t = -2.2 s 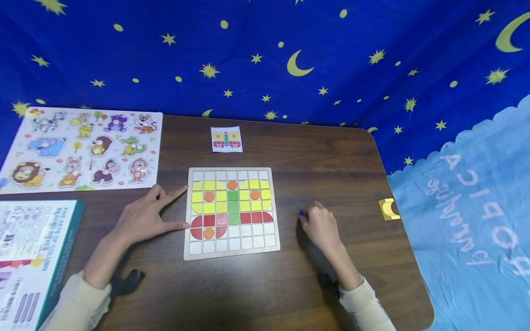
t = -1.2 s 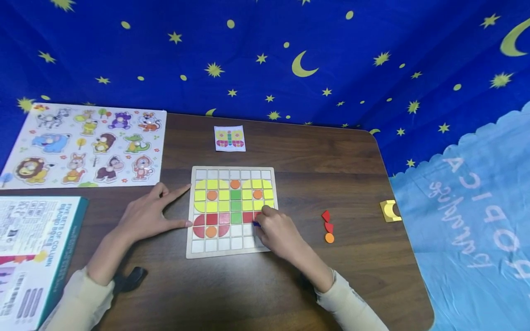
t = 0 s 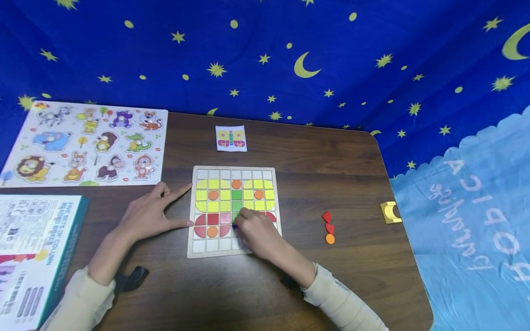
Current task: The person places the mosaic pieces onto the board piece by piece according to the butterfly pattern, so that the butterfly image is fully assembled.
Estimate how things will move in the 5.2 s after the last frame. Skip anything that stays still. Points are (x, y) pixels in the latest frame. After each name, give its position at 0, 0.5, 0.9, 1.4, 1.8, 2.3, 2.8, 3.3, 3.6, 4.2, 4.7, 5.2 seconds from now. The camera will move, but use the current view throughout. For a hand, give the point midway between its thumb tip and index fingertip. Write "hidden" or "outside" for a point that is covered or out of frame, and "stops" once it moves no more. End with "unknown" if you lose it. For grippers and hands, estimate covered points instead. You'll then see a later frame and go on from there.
red quarter-circle mosaic piece: (326, 217) (326, 217) (327, 216) (327, 215) (325, 212) (325, 212) (323, 207) (319, 203) (299, 206) (250, 230) stops
right hand: (233, 226) (260, 223) (308, 216) (327, 221) (325, 215) (326, 219) (320, 214) (316, 209) (300, 212) (250, 233) (253, 230) (255, 231)

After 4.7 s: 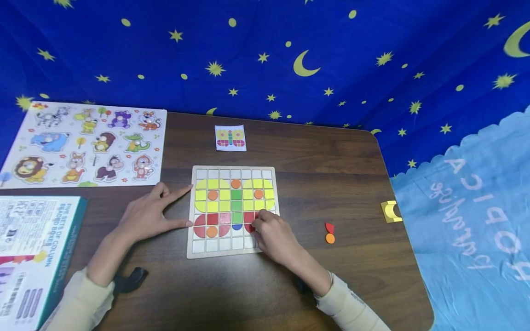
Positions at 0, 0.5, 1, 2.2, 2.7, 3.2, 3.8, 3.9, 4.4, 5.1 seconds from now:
orange round mosaic piece: (330, 238) (330, 238) hidden (315, 236) (273, 230) (262, 227) stops
right hand: (252, 230) (255, 231) (307, 234) (314, 239) (273, 233) (261, 230) (266, 229) (275, 229) (317, 227) (331, 229)

